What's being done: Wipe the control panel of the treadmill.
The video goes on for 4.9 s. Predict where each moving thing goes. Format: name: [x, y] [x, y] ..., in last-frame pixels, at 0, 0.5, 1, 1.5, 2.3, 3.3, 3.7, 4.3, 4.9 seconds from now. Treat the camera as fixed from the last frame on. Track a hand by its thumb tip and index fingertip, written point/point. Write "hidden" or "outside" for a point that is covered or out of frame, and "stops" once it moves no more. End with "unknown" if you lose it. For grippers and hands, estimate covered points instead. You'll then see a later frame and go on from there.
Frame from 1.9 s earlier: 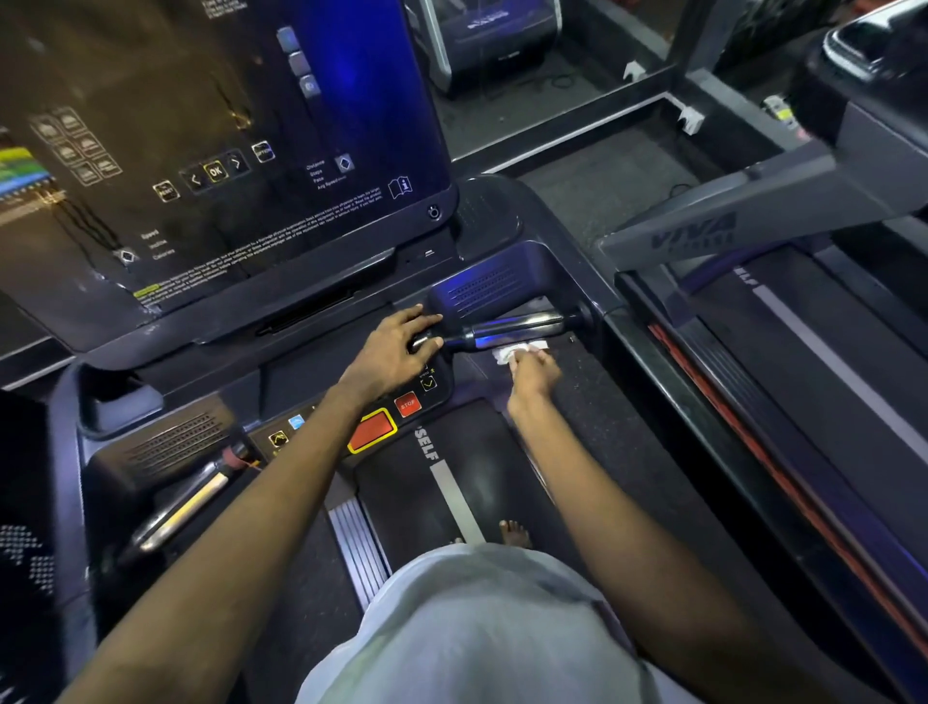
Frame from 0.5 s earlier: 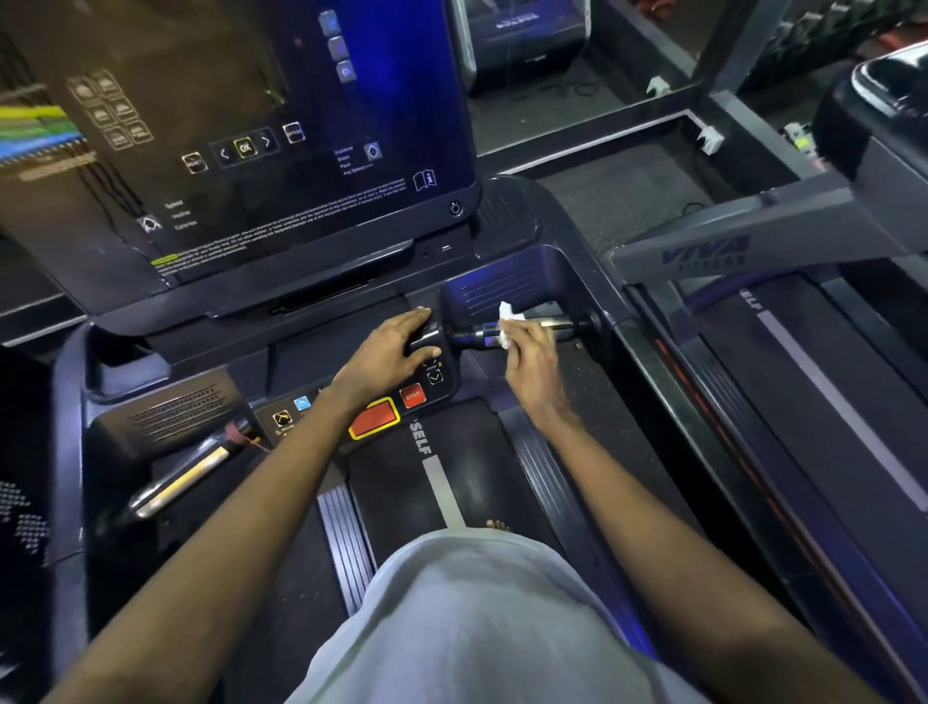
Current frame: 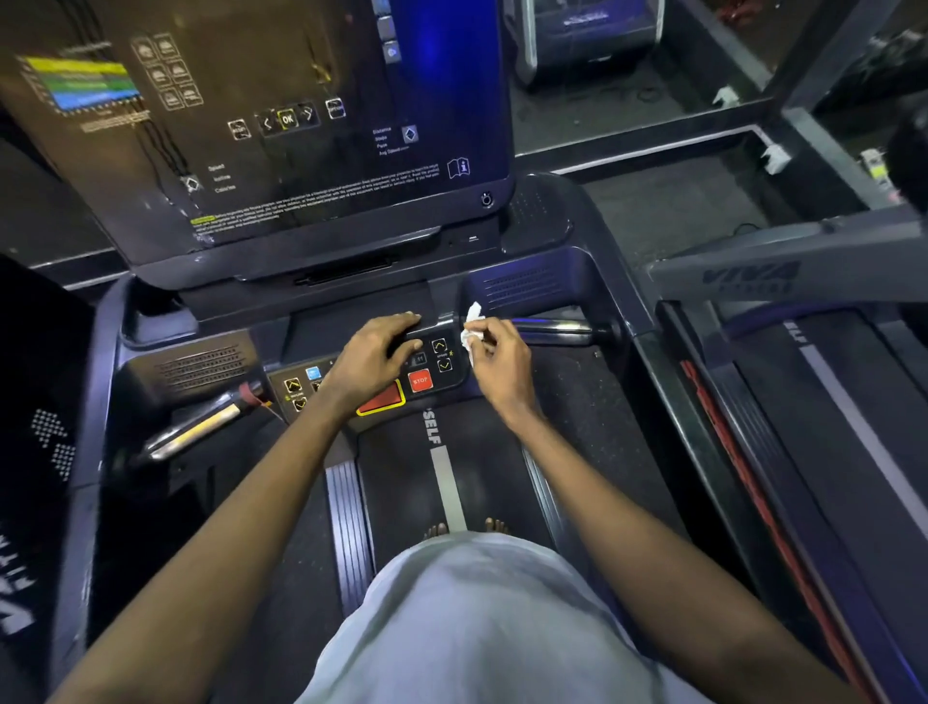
white cleaning wipe: [473, 327] [443, 292] [429, 298] [404, 300] [400, 376] [418, 353] [393, 368] [356, 360] [284, 389]
left hand: [415, 344]/[414, 317] [404, 351]/[403, 320] [383, 351]/[381, 317] [343, 361]/[337, 329] [326, 370]/[327, 337] [297, 384]/[300, 347] [285, 391]/[282, 349] [255, 403]/[249, 365] [246, 408]/[248, 380]
right hand: [476, 341]/[468, 331] [469, 306]/[445, 291] [453, 315]/[426, 298] [412, 317]/[410, 310] [392, 409]/[406, 366] [429, 373]/[426, 360] [408, 381]/[403, 369] [365, 377]/[361, 369] [299, 400]/[291, 393]

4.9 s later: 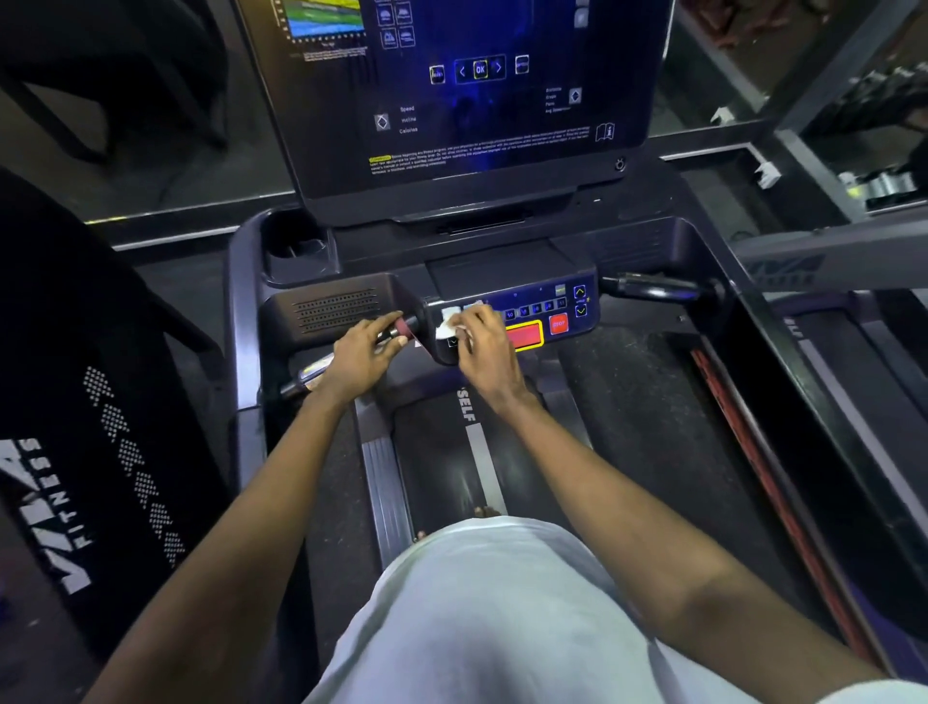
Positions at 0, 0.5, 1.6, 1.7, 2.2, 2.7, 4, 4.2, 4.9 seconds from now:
white cleaning wipe: [448, 322] [419, 279] [455, 266] [498, 254] [553, 241] [449, 285] [325, 358] [314, 362] [312, 369]
left hand: [404, 341]/[397, 318] [399, 324]/[388, 302] [419, 288]/[401, 268] [418, 288]/[401, 268] [418, 290]/[402, 271] [372, 337]/[365, 330] [273, 414]/[232, 382] [256, 409]/[230, 382] [244, 412]/[227, 383]
right hand: [462, 333]/[453, 327] [443, 291]/[430, 293] [461, 274]/[455, 267] [495, 264]/[493, 260] [543, 253]/[556, 235] [454, 297]/[449, 282] [351, 399]/[320, 355] [330, 402]/[299, 360] [333, 380]/[306, 369]

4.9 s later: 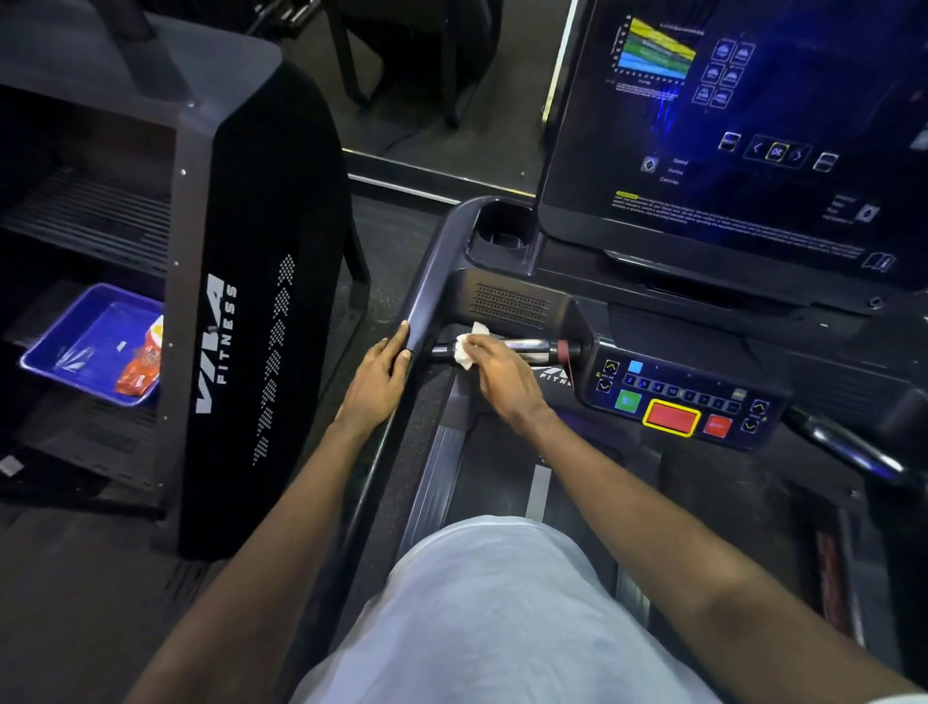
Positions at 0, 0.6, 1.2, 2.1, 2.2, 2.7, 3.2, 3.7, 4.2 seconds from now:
white cleaning wipe: [470, 345] [530, 372] [527, 371] [552, 328] [587, 292] [655, 177] [615, 195] [590, 188] [617, 135]
left hand: [404, 352]/[403, 322] [406, 353]/[410, 328] [426, 364]/[431, 347] [489, 338]/[485, 329] [501, 317]/[498, 306] [549, 210]/[541, 168] [545, 176]/[545, 157] [549, 167]/[551, 158] [548, 155]/[551, 152]
right hand: [482, 364]/[465, 343] [526, 374]/[538, 371] [521, 375]/[534, 370] [565, 336]/[561, 326] [587, 306]/[588, 294] [668, 198]/[665, 180] [608, 240]/[619, 192] [586, 242]/[594, 191] [602, 190]/[619, 133]

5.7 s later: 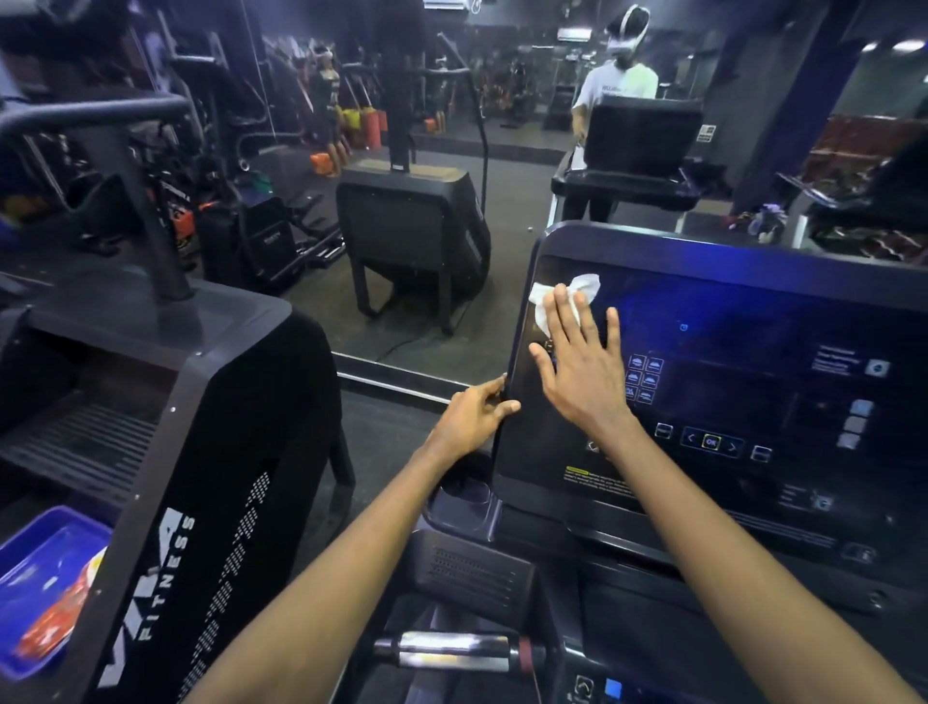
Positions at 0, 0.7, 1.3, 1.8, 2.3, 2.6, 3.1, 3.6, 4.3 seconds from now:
white cleaning wipe: [563, 300] [627, 374] [596, 274] [594, 259] [581, 241] [664, 265] [627, 409] [606, 496] [631, 542]
left hand: [518, 402]/[512, 375] [532, 364]/[518, 335] [523, 363]/[516, 331] [530, 340]/[520, 303] [529, 339]/[521, 300] [531, 340]/[518, 291] [541, 374]/[510, 332] [545, 398]/[512, 372] [548, 417]/[507, 375]
right hand: [544, 340]/[566, 290] [592, 416]/[622, 369] [557, 318]/[588, 271] [551, 301]/[583, 255] [547, 284]/[579, 236] [612, 302]/[660, 267] [583, 443]/[622, 404] [589, 543]/[606, 496] [620, 563]/[623, 546]

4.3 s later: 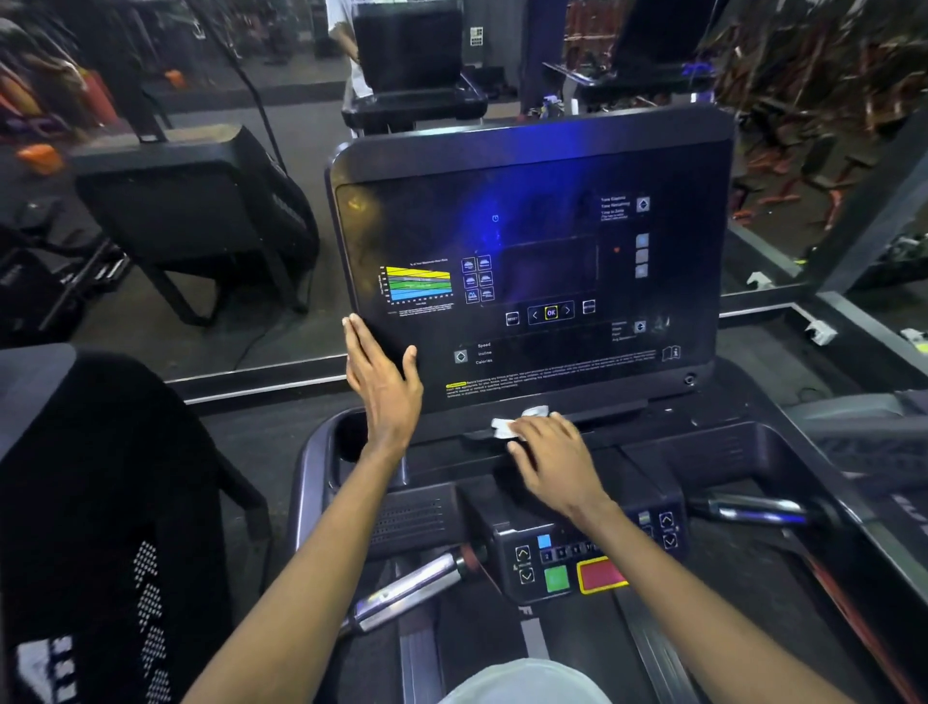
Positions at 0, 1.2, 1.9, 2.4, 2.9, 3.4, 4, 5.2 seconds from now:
white cleaning wipe: [518, 422] [525, 385] [485, 365] [477, 258] [424, 168] [523, 156] [490, 251] [508, 245]
left hand: [408, 348]/[352, 324] [415, 341]/[399, 298] [407, 328]/[393, 287] [381, 297]/[361, 253] [367, 285]/[344, 234] [371, 270]/[348, 218] [413, 247]/[394, 188] [430, 227]/[422, 166]
right hand: [515, 444]/[513, 429] [532, 392]/[529, 387] [501, 360]/[496, 355] [469, 303]/[476, 254] [389, 225]/[408, 170] [480, 187]/[523, 154] [449, 284]/[487, 249] [476, 287]/[507, 244]

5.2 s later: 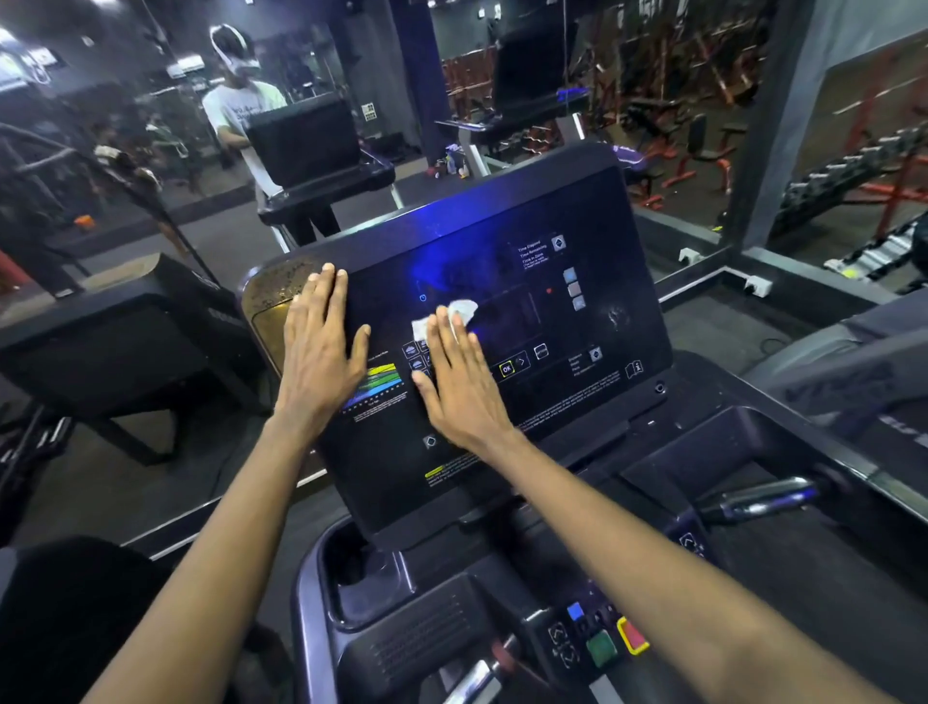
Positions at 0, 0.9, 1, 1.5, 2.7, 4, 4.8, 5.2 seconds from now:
white cleaning wipe: [444, 319] [478, 336] [512, 323] [450, 223] [562, 409] [489, 193] [543, 267] [576, 321]
left hand: [360, 326]/[334, 273] [395, 318]/[369, 261] [396, 316]/[369, 259] [378, 298]/[348, 239] [442, 304]/[422, 243] [398, 279]/[372, 219] [420, 266]/[399, 213] [460, 262]/[437, 204]
right hand: [425, 370]/[442, 319] [454, 375]/[480, 330] [476, 360]/[506, 321] [412, 268]/[442, 220] [519, 437]/[557, 405] [445, 228]/[480, 187] [504, 291]/[539, 260] [540, 344]/[574, 314]

